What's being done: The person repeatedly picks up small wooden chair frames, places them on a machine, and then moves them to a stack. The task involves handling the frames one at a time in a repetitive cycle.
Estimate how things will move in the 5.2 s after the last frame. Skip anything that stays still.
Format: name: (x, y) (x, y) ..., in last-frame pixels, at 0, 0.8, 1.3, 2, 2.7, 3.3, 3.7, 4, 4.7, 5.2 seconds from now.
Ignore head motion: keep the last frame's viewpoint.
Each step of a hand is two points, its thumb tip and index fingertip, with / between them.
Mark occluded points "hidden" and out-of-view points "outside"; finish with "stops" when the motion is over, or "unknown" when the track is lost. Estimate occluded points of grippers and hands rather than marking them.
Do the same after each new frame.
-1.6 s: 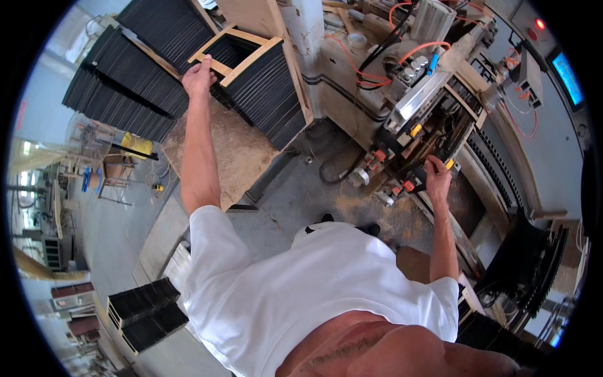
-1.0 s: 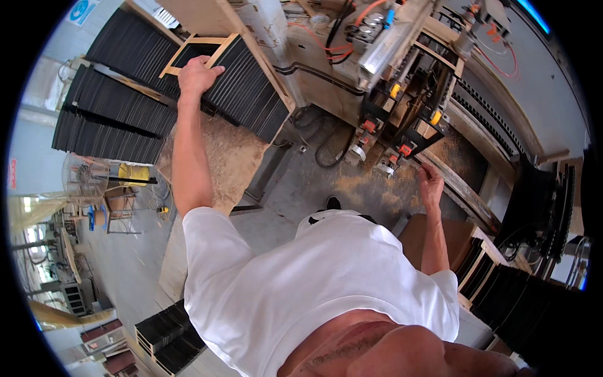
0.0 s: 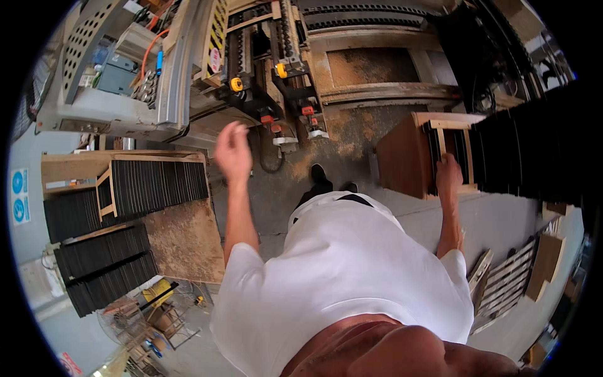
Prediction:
small wooden chair frame: (254, 13) (253, 22) (255, 96) (253, 152) (231, 162) (112, 220) (110, 186) (105, 193) stops
small wooden chair frame: (452, 156) (351, 36) (253, 28) (247, 20) (244, 17) (247, 12) (252, 13) stops
small wooden chair frame: hidden (448, 144) (448, 144) (448, 144) (448, 144) (448, 144) (448, 144) (448, 144) (448, 144) (450, 157)
left hand: (238, 129)/(235, 124) (251, 31)/(255, 32) (253, 119)/(259, 118) (258, 169)/(262, 170) (235, 178)/(239, 175) (113, 246)/(114, 238) (103, 206)/(115, 208) (108, 187)/(101, 193) (103, 184)/(92, 190) (259, 112)/(259, 107)
right hand: (440, 162)/(445, 155) (364, 68)/(359, 57) (261, 39)/(251, 38) (257, 27)/(250, 26) (257, 24)/(249, 23) (238, 30)/(236, 24) (264, 93)/(263, 90) (289, 98)/(289, 95) (393, 113)/(393, 105) (438, 166)/(443, 158)

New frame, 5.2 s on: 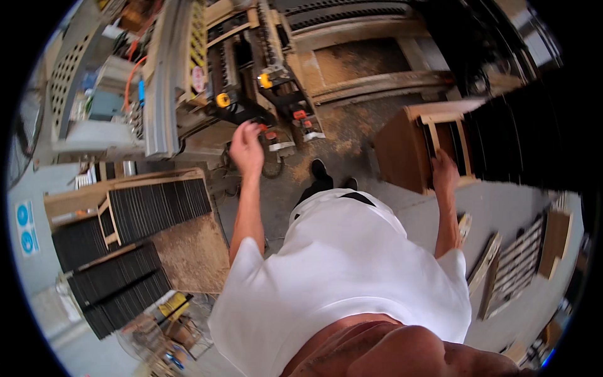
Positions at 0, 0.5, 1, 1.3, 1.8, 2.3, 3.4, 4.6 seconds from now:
small wooden chair frame: (231, 24) (230, 28) (241, 60) (244, 110) (238, 149) (245, 162) (118, 244) (103, 215)
small wooden chair frame: (447, 149) (447, 118) (271, 27) (229, 40) (227, 29) (227, 31) (211, 37) (233, 37)
left hand: (248, 127)/(247, 122) (231, 39)/(239, 43) (243, 73)/(250, 72) (249, 133)/(256, 129) (247, 170)/(253, 169) (254, 176)/(258, 177) (121, 265)/(124, 261) (108, 220)/(98, 224)
right hand: (435, 159)/(439, 150) (441, 136)/(443, 126) (289, 46)/(280, 40) (245, 50)/(233, 50) (241, 37)/(231, 38) (239, 37)/(230, 40) (217, 47)/(215, 42) (352, 117)/(352, 111)

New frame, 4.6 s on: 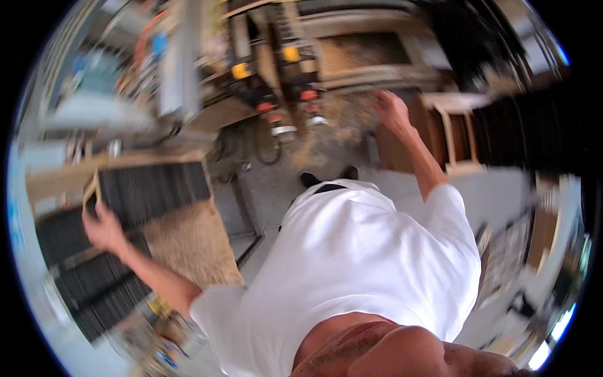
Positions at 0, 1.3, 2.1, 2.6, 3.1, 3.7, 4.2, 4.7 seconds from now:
small wooden chair frame: (261, 6) (252, 4) (266, 100) (249, 130) (225, 146) (107, 240) (94, 207) (92, 207)
small wooden chair frame: (458, 138) (403, 45) (250, 8) (247, 3) (247, 2) outside outside outside
left hand: (98, 201)/(86, 207) (247, 9)/(253, 12) (270, 130)/(276, 128) (256, 155)/(260, 155) (234, 180)/(236, 174) (120, 268)/(121, 257) (92, 227)/(105, 232) (229, 161)/(233, 158)
right hand: (375, 101)/(375, 95) (407, 72)/(404, 61) (260, 18)/(249, 17) (257, 11)/(247, 12) (256, 11)/(247, 11) (251, 4)/outside (282, 55)/(281, 50) (421, 116)/(429, 106)

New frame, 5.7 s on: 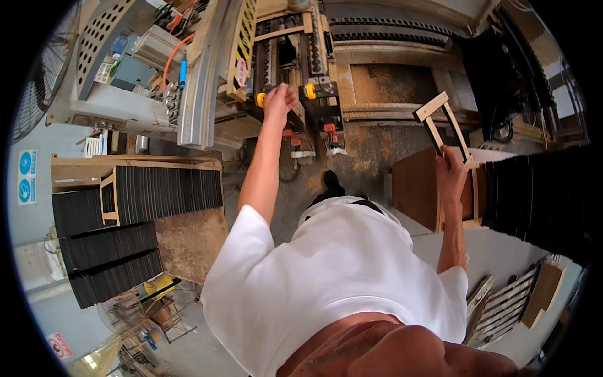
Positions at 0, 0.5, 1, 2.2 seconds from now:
small wooden chair frame: (281, 25) (290, 28) (284, 75) (260, 176)
small wooden chair frame: (444, 132) (406, 98) (294, 40) (275, 22)
left hand: (284, 84)/(289, 86) (278, 33)/(286, 37) (285, 91)/(291, 93) (266, 184)/(272, 183)
right hand: (440, 158)/(444, 149) (406, 128)/(407, 115) (305, 57)/(298, 50) (285, 35)/(278, 31)

